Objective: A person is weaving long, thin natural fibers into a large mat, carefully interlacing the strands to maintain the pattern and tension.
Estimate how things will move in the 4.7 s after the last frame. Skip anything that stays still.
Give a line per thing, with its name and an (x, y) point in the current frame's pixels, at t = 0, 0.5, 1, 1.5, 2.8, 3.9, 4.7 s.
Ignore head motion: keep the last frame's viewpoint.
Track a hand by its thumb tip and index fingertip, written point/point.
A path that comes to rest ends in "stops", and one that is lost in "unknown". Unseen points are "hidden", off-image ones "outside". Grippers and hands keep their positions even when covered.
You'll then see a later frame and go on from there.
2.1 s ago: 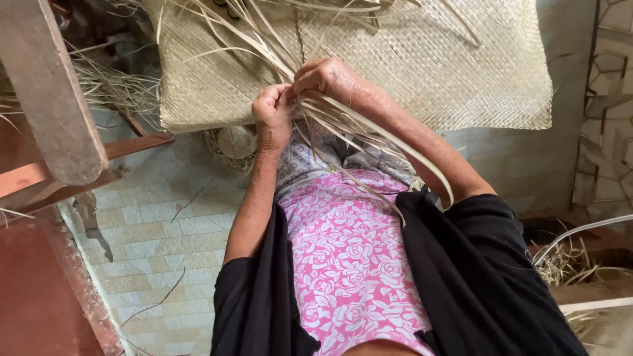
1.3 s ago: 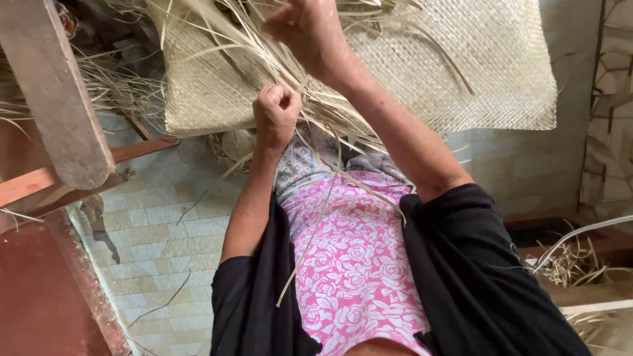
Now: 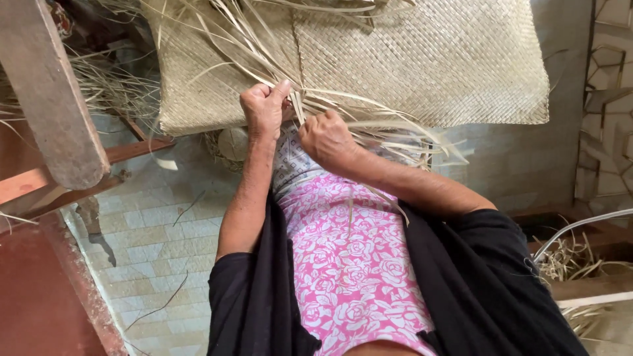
partly woven bunch of fiber strips: (296, 99) (294, 103) (298, 113) (301, 111) (315, 89) (313, 96) (305, 88)
left hand: (285, 82)/(281, 98) (286, 104)/(282, 101) (290, 106)/(282, 107) (288, 85)/(280, 91) (293, 79)/(289, 82) outside (297, 82)/(289, 92)
right hand: (313, 135)/(314, 134) (316, 73)/(317, 72) (286, 149)/(295, 131) (302, 147)/(319, 149) (314, 111)/(329, 125) (332, 97)/(332, 105) (315, 107)/(325, 104)

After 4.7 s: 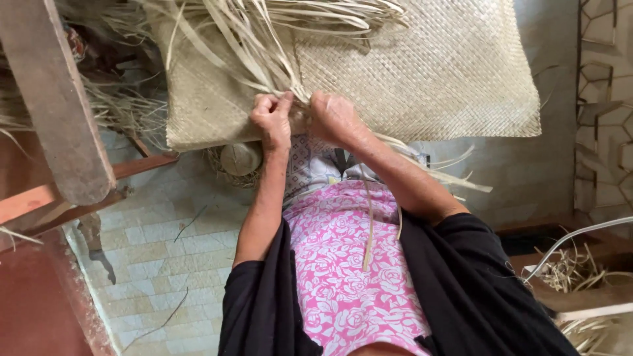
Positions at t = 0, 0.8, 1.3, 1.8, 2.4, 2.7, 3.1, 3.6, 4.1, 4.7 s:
partly woven bunch of fiber strips: (301, 99) (291, 95) (287, 96) (293, 106) stops
single pale fiber strip: hidden (307, 13) (318, 3) (311, 99) (305, 121) (303, 116) (299, 111) (348, 125) (332, 123) (311, 113)
left hand: (294, 93)/(286, 103) (268, 105)/(267, 105) (279, 109)/(269, 103) (306, 132)/(325, 114) (222, 47)/(231, 50) (226, 51)/(227, 60) (230, 54)/(214, 55) (350, 132)/(351, 126) (315, 113)/(315, 114) (240, 95)/(242, 102)
right hand: (312, 117)/(321, 114) (356, 37)/(352, 28) (380, 28)/(378, 31) (315, 145)/(313, 143) (402, 170)/(398, 167) (457, 182)/(454, 187) (456, 167)/(449, 169) (356, 133)/(358, 134) (353, 134)/(353, 134) (401, 130)/(399, 129)

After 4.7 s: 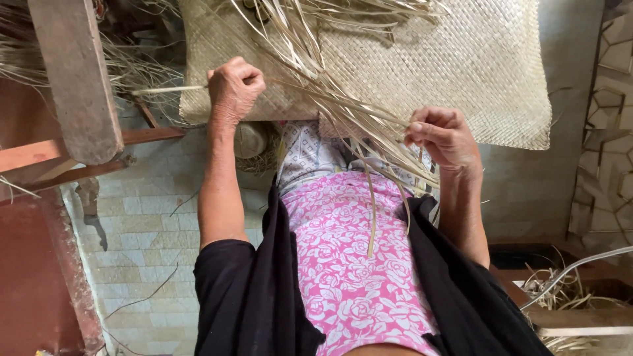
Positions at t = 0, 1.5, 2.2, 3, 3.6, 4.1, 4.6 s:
partly woven bunch of fiber strips: (324, 89) (324, 89) (324, 89) (324, 89) (324, 89) (314, 79) (308, 74)
single pale fiber strip: (326, 100) (318, 60) (260, 84) (265, 84) (281, 96) (315, 74) hidden
left hand: (257, 75)/(258, 83) (290, 93)/(293, 84) (139, 71)/(141, 77) (328, 117)/(332, 116) (268, 100)/(269, 101) (307, 81)/(302, 79) (304, 76)/(302, 82)
right hand: (415, 124)/(413, 123) (422, 53)/(418, 49) (392, 95)/(388, 92) (351, 112)/(344, 102) (429, 47)/(425, 37) (331, 103)/(326, 93) (307, 67)/(308, 73)

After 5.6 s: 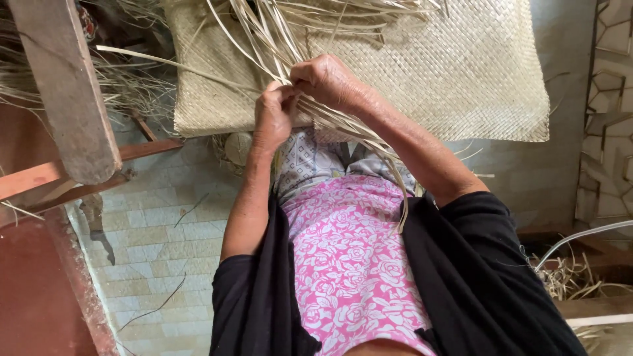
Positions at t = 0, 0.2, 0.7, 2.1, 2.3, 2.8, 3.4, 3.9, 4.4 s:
partly woven bunch of fiber strips: (296, 87) (295, 88) (298, 89) (305, 92) (307, 92) (308, 88) (303, 86) (305, 94) (311, 94)
left hand: (299, 99)/(301, 95) (305, 84)/(286, 93) (302, 88)/(301, 94) (312, 92)/(304, 93) (302, 89)/(302, 94) (312, 91)/(305, 92) (310, 90)/(303, 95) (300, 86)/(302, 94) (308, 90)/(304, 95)
right hand: (290, 85)/(299, 90) (295, 83)/(299, 89) (297, 94)/(300, 96) (308, 88)/(300, 85) (301, 80)/(293, 72) (316, 65)/(323, 71) (301, 84)/(300, 82) (314, 103)/(317, 100) (323, 96)/(330, 102)

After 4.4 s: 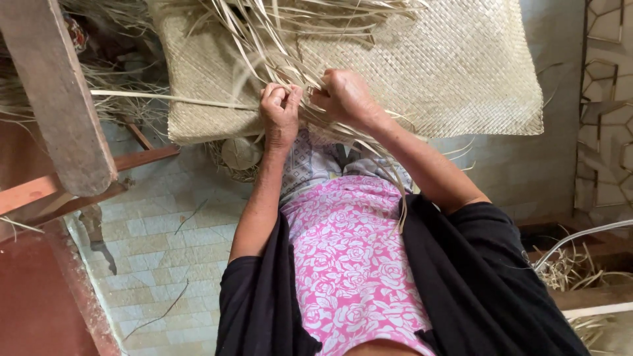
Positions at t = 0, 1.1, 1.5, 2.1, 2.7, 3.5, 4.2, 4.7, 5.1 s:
left hand: (302, 90)/(297, 95) (298, 88)/(297, 99) (302, 87)/(295, 109) (300, 93)/(293, 89) (303, 85)/(296, 97) (218, 71)/(203, 79) (303, 91)/(289, 99) (267, 100)/(271, 112) (265, 99)/(270, 103)
right hand: (317, 95)/(324, 100) (298, 73)/(292, 71) (317, 59)/(322, 82) (313, 106)/(361, 20) (303, 126)/(317, 74) (323, 121)/(329, 123) (352, 83)/(353, 82) (401, 13)/(401, 11) (403, 3)/(404, 7)

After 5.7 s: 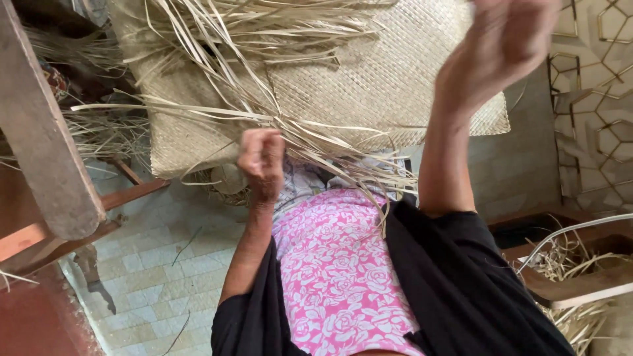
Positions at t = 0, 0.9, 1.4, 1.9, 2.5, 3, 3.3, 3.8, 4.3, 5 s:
single pale fiber strip: (295, 55) (267, 122) (268, 122) (302, 129) (272, 129) (283, 143) (286, 136) (291, 111) (272, 130) hidden
left hand: (273, 140)/(282, 136) (163, 95)/(178, 90) (218, 110)/(196, 128) (304, 127)/(305, 122) (210, 120)/(215, 124) (268, 135)/(271, 122) (290, 139)/(286, 137) (249, 155)/(251, 160) (263, 125)/(261, 129) (264, 126)/(263, 129)
right hand: (452, 13)/(432, 27) (391, 122)/(389, 118) (340, 131)/(338, 131) (311, 129)/(310, 131) (331, 137)/(332, 136) (300, 147)/(293, 143) (296, 137)/(296, 138) (350, 49)/(354, 70) (285, 135)/(285, 133) (278, 143)/(279, 141)

